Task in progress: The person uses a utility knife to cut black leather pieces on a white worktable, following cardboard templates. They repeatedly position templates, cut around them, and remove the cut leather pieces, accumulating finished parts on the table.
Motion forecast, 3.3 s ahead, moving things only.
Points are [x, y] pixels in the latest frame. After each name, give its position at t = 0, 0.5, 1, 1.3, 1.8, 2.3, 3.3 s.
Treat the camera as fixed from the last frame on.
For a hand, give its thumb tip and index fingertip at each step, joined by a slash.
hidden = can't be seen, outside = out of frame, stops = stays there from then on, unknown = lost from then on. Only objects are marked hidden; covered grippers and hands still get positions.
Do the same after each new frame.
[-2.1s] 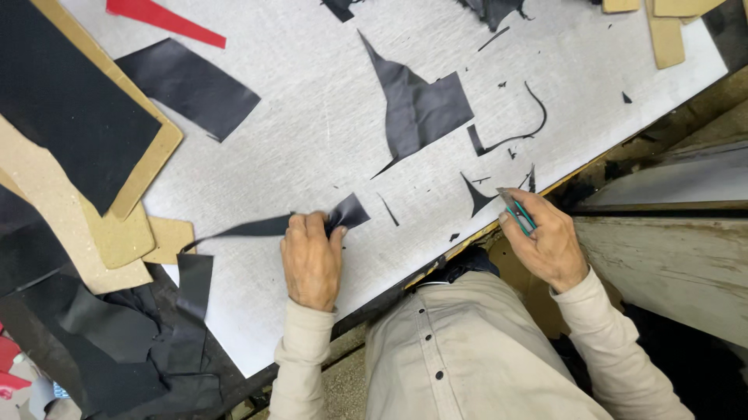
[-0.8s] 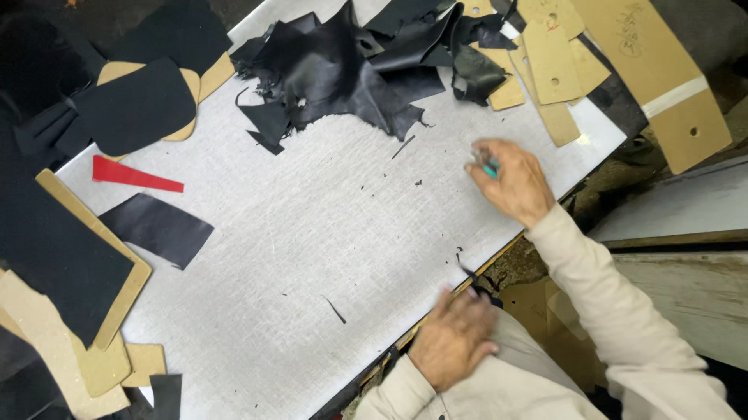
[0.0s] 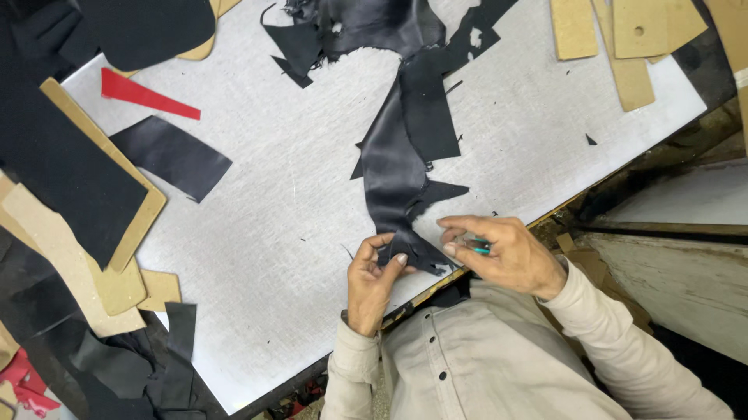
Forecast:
teal utility knife: [475, 245] [431, 171] [494, 166] [481, 201] [506, 199] [479, 214] [514, 226]
long ragged black leather piece: [400, 163] [349, 244] [354, 208] [360, 226] stops
left hand: [405, 259]/[400, 239] [295, 308]/[290, 314] [250, 268]/[242, 257] [234, 274]/[230, 243] [501, 250]/[446, 179] [348, 274]/[278, 241] [449, 212]/[396, 147]
right hand: [454, 248]/[444, 222] [438, 175]/[417, 151] [487, 153]/[476, 138] [467, 200]/[471, 173] [482, 196]/[491, 190] [459, 203]/[461, 181] [496, 222]/[500, 206]

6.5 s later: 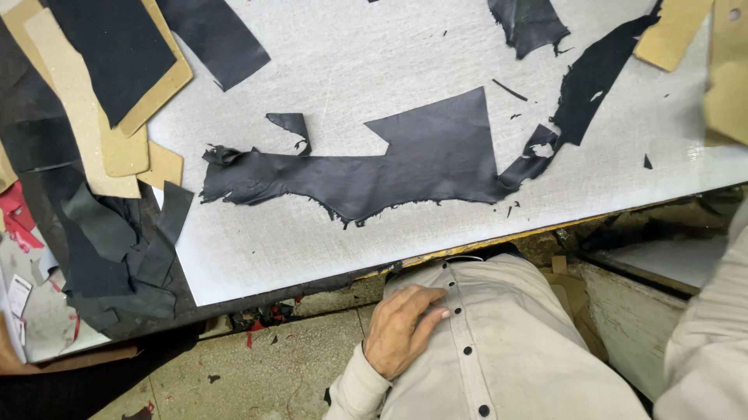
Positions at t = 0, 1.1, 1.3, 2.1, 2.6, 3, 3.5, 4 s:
teal utility knife: hidden [557, 169] [507, 155] [493, 220] [499, 219] [505, 214] [399, 210] hidden
rounded cardboard template with hole and writing: [728, 82] [434, 181] [416, 168] [416, 173] [414, 171] [414, 170] [424, 170] [424, 170]
left hand: [445, 314]/[441, 296] [368, 216]/[360, 217] [363, 204]/[351, 210] [362, 230]/[350, 203] [361, 226]/[352, 201] [363, 225]/[353, 199] [377, 185]/[408, 162] [377, 199]/[424, 169]
right hand: [689, 24]/[701, 21] [511, 180]/[519, 160] [482, 163]/[498, 143] [493, 213]/[494, 184] [497, 216]/[494, 183] [495, 220]/[504, 185] [411, 221]/[391, 210] [437, 213]/[426, 200]

